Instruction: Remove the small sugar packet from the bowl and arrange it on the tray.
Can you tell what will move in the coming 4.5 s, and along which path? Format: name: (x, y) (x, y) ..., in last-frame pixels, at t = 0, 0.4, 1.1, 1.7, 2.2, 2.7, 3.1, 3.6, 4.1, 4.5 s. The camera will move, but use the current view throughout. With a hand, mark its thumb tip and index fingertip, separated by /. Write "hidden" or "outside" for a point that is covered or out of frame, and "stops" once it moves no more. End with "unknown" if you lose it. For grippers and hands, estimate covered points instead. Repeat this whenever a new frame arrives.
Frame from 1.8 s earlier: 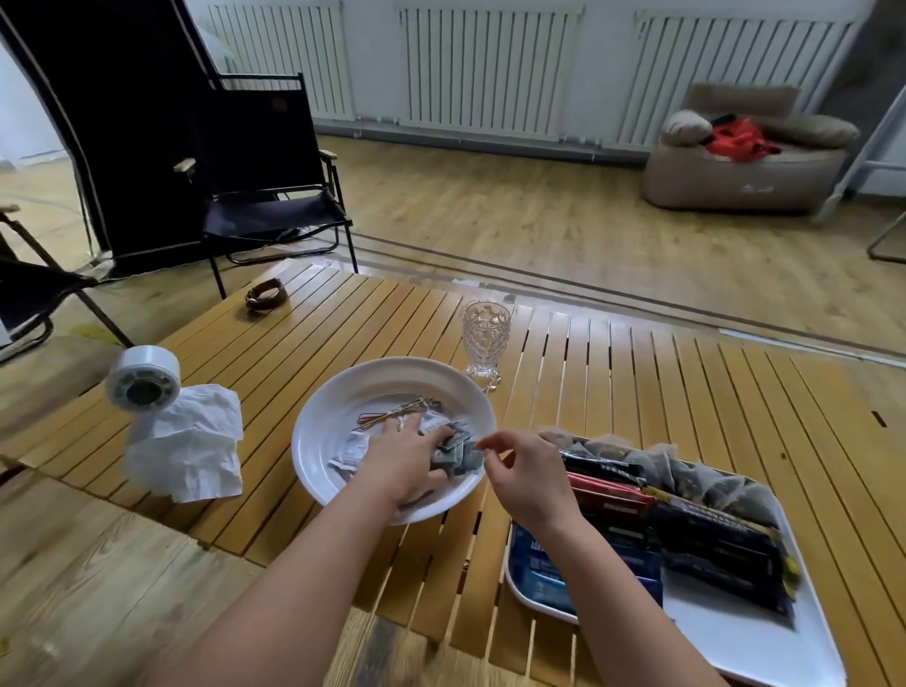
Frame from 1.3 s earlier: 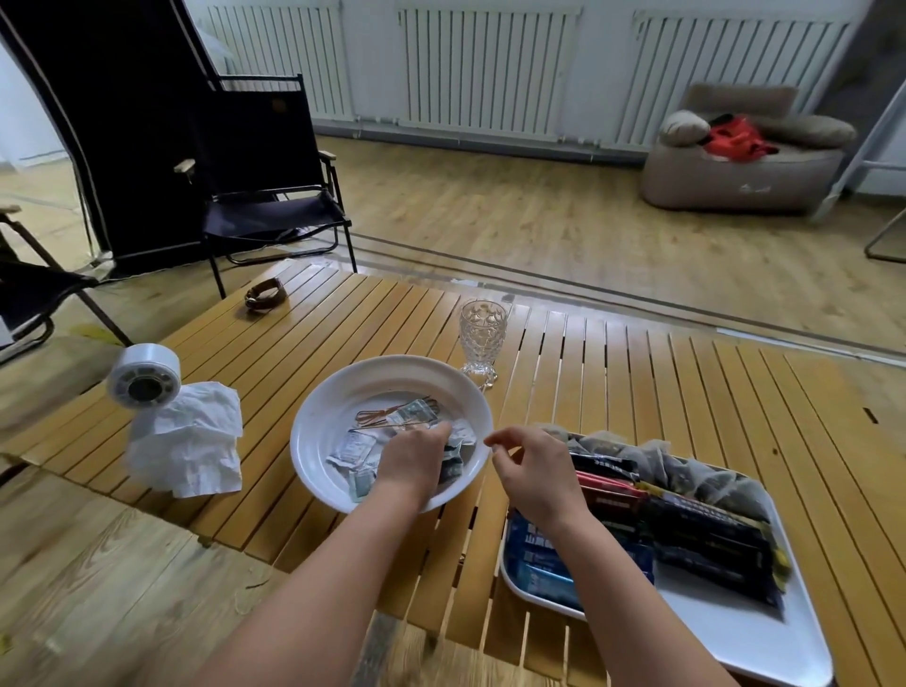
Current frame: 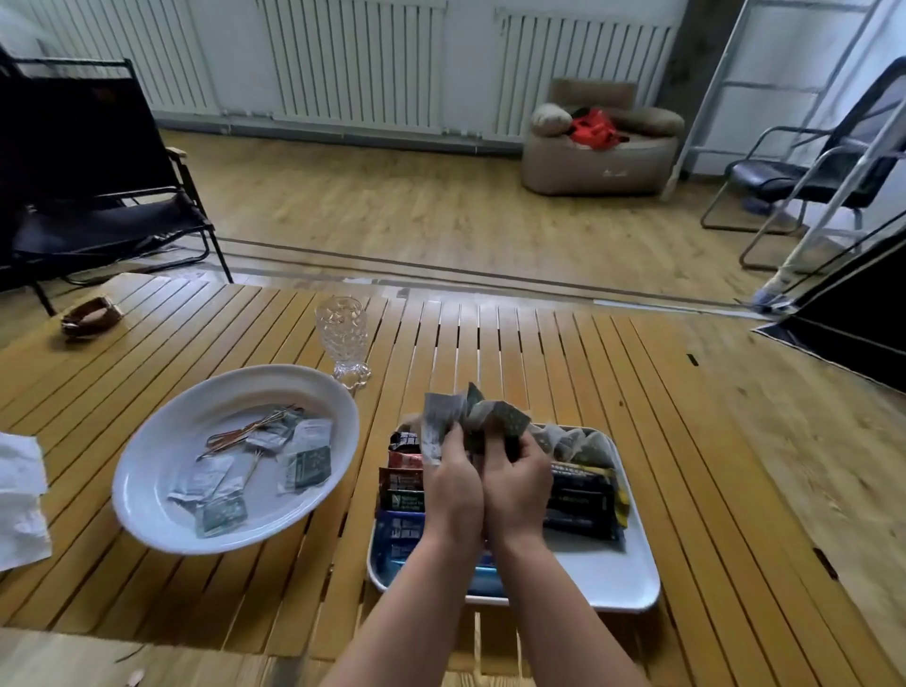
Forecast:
bunch of small sugar packets: (470, 422) (532, 454) (417, 457) (402, 453) (385, 445) (384, 438) (405, 438) (404, 439) (469, 461) (508, 490)
small grey-green sugar packet: hidden hidden (578, 487) (538, 553) (538, 566) (538, 566) (538, 566) hidden hidden hidden
small grey-green sugar packet: hidden hidden (490, 481) (489, 481) (485, 478) (578, 458) (553, 512) (549, 553) (543, 562) (543, 562)
left hand: (459, 428)/(476, 415) (522, 456)/(524, 446) (428, 441)/(422, 435) (412, 434)/(414, 429) (395, 422)/(393, 417) (399, 417)/(398, 415) (420, 421)/(427, 417) (422, 422)/(427, 417) (491, 444)/(500, 449) (534, 474)/(544, 475)
right hand: (484, 424)/(475, 429) (553, 443)/(531, 438) (561, 490)/(567, 483) (536, 537)/(560, 523) (506, 467)/(516, 459) (586, 441)/(561, 436) (549, 503)/(555, 468) (550, 529)/(553, 513) (529, 468)/(526, 445) (548, 460)/(542, 453)

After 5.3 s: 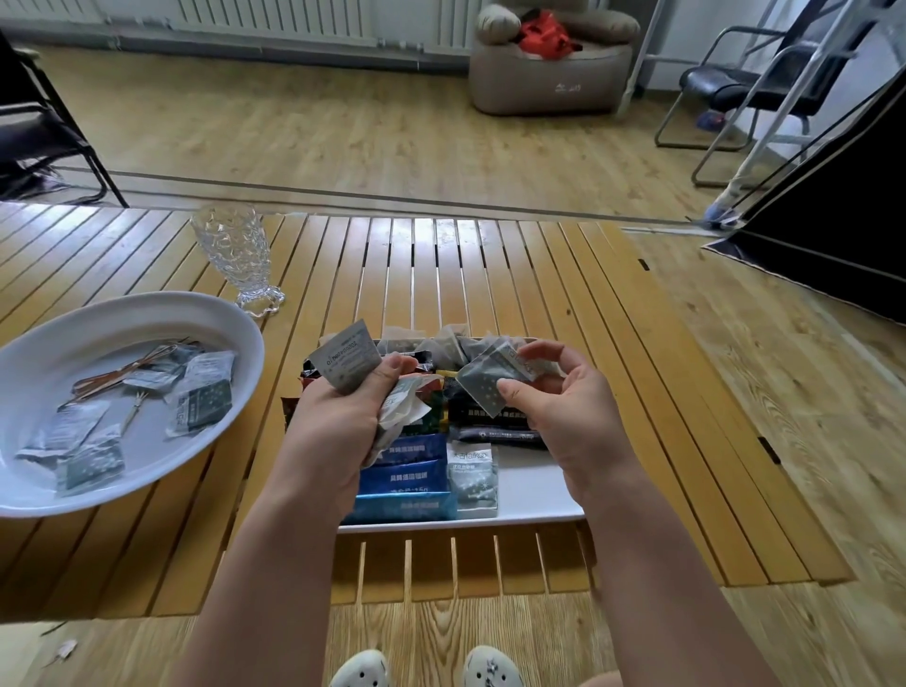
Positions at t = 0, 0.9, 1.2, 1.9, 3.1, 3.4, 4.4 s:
bunch of small sugar packets: (368, 380) (368, 375) (365, 375) (397, 383) (364, 372) stops
small grey-green sugar packet: (493, 378) (481, 466) (473, 478) (476, 484) (476, 484) hidden hidden
small grey-green sugar packet: hidden hidden hidden (458, 375) (475, 456) stops
left hand: (397, 356)/(410, 358) (395, 350)/(399, 352) (388, 351)/(397, 354) (419, 360)/(431, 366) (389, 345)/(390, 372) (383, 344)/(391, 360) (369, 344)/(387, 354)
right hand: (496, 384)/(515, 347) (476, 442)/(460, 425) (470, 448)/(479, 419) (474, 362)/(472, 361) (476, 462)/(491, 466) (461, 455)/(498, 445) (477, 452)/(500, 428)

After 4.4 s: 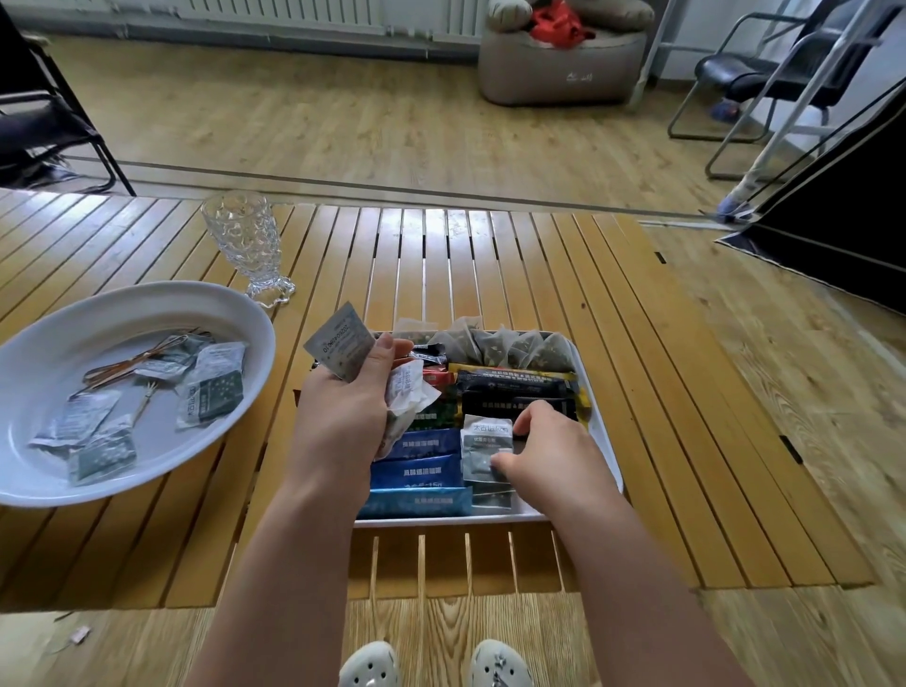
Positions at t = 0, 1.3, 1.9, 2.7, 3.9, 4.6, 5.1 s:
bunch of small sugar packets: (371, 363) (377, 347) (371, 345) (365, 344) (385, 353) (485, 398) (421, 361)
small grey-green sugar packet: hidden (507, 343) (511, 366) (506, 402) (489, 452) stops
small grey-green sugar packet: hidden hidden hidden hidden (440, 350) (538, 379) (540, 467)
left hand: (383, 336)/(400, 346) (410, 336)/(398, 339) (401, 334)/(393, 344) (397, 331)/(392, 342) (412, 351)/(412, 354) (491, 398)/(510, 374) (439, 361)/(453, 343)
right hand: (491, 448)/(514, 423) (533, 330)/(523, 347) (503, 356)/(515, 340) (503, 395)/(497, 366) (491, 352)/(485, 371) (515, 371)/(526, 359) (532, 455)/(545, 456)

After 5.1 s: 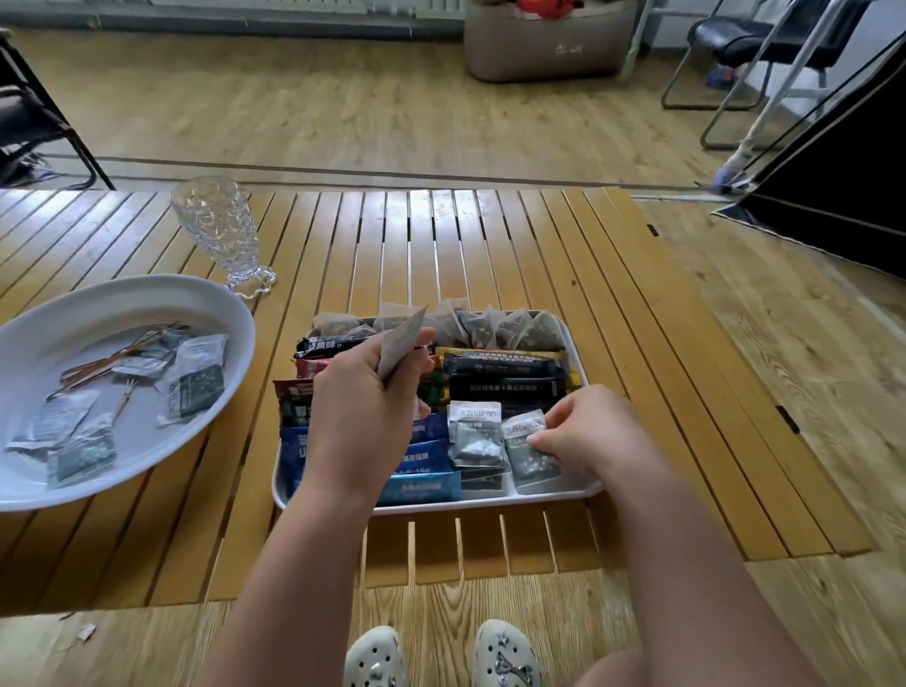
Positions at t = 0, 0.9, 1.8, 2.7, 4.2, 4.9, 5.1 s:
small grey-green sugar packet: hidden (495, 356) (553, 384) (532, 432) (532, 449) hidden hidden
small grey-green sugar packet: hidden hidden (405, 360) (417, 369) (501, 377) (530, 439) (532, 438)
left hand: (420, 344)/(433, 324) (479, 371)/(485, 366) (405, 363)/(403, 319) (409, 355)/(398, 332) (491, 388)/(488, 394) (426, 362)/(424, 369) (383, 346)/(381, 352)
right hand: (524, 436)/(536, 437) (505, 341)/(506, 339) (534, 400)/(542, 368) (531, 411)/(541, 416) (514, 366)/(511, 366) (527, 421)/(548, 416) (534, 380)/(548, 390)

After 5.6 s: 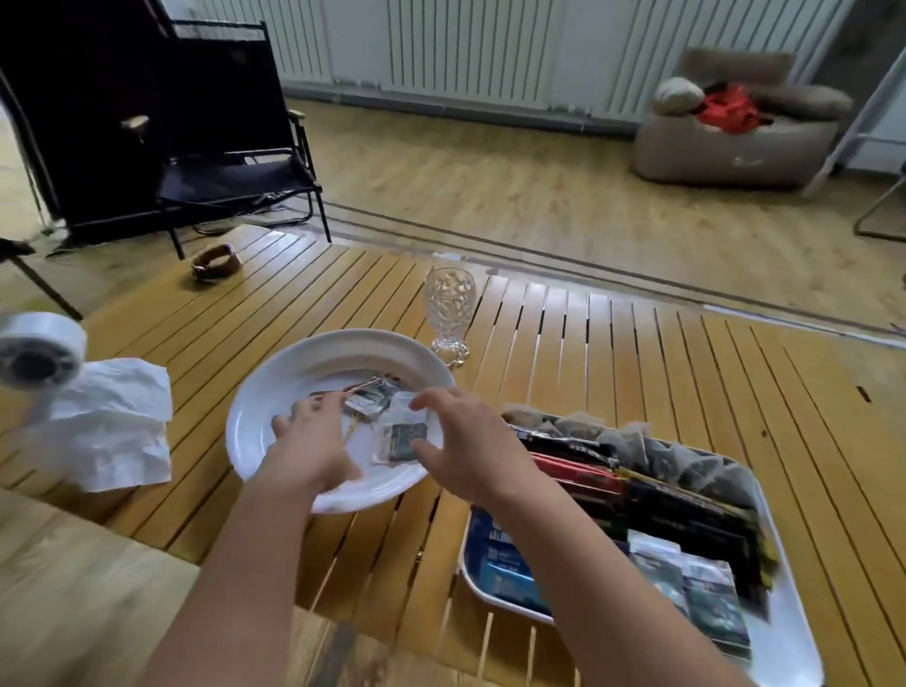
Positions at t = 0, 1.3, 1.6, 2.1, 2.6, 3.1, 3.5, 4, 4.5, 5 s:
small bunch of pale sugar packets: hidden (321, 369) (345, 381) (369, 386) (356, 382) (367, 376) (429, 403) (736, 587) (689, 545) (650, 509)
small bunch of green-white sugar packets: (403, 431) (383, 438) (386, 431) (392, 418) (397, 405) (416, 401) (591, 427) (759, 507) (779, 539) (758, 582)
small grey-green sugar packet: hidden hidden hidden hidden hidden hidden hidden hidden (766, 521) (714, 600)
left hand: (359, 468)/(338, 397) (309, 348)/(338, 350) (367, 389)/(355, 391) (375, 400)/(356, 411) (358, 396)/(339, 329) (357, 382)/(355, 376) (446, 375)/(449, 406) (763, 544)/(749, 538) (753, 567)/(751, 554) (667, 498)/(659, 481)
right hand: (413, 438)/(409, 395) (385, 435)/(402, 406) (385, 432)/(402, 404) (402, 436)/(402, 423) (390, 407)/(397, 401) (416, 384)/(410, 381) (585, 421)/(583, 421) (771, 505)/(752, 494) (764, 511)/(752, 534) (724, 571)/(722, 595)

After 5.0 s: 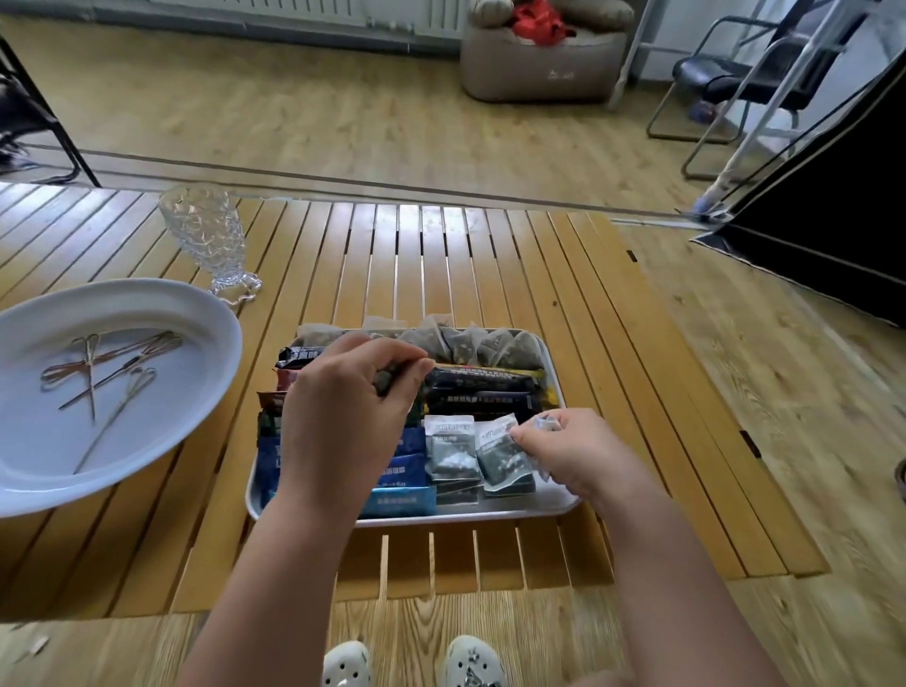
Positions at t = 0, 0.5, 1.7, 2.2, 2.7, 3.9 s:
small bunch of pale sugar packets: (388, 378) (390, 381) (403, 400) (392, 389) (399, 415) (434, 401)
small bunch of green-white sugar packets: (542, 426) (534, 428) (524, 398) (494, 418) (495, 396) (528, 411)
small grey-green sugar packet: (500, 452) (500, 455) (502, 473) (502, 473) (502, 473) hidden
small grey-green sugar packet: hidden hidden (456, 427) (451, 444) (457, 455) (457, 455)
small grey-green sugar packet: hidden hidden hidden hidden (425, 389) (503, 446)
left hand: (426, 369)/(419, 355) (429, 367)/(424, 351) (445, 393)/(452, 393) (376, 369)/(389, 359) (417, 368)/(428, 362) (416, 368)/(409, 345)
right hand: (511, 426)/(513, 446) (491, 450)/(530, 452) (469, 409)/(475, 419) (457, 430)/(477, 441) (444, 394)/(449, 411) (495, 429)/(518, 427)

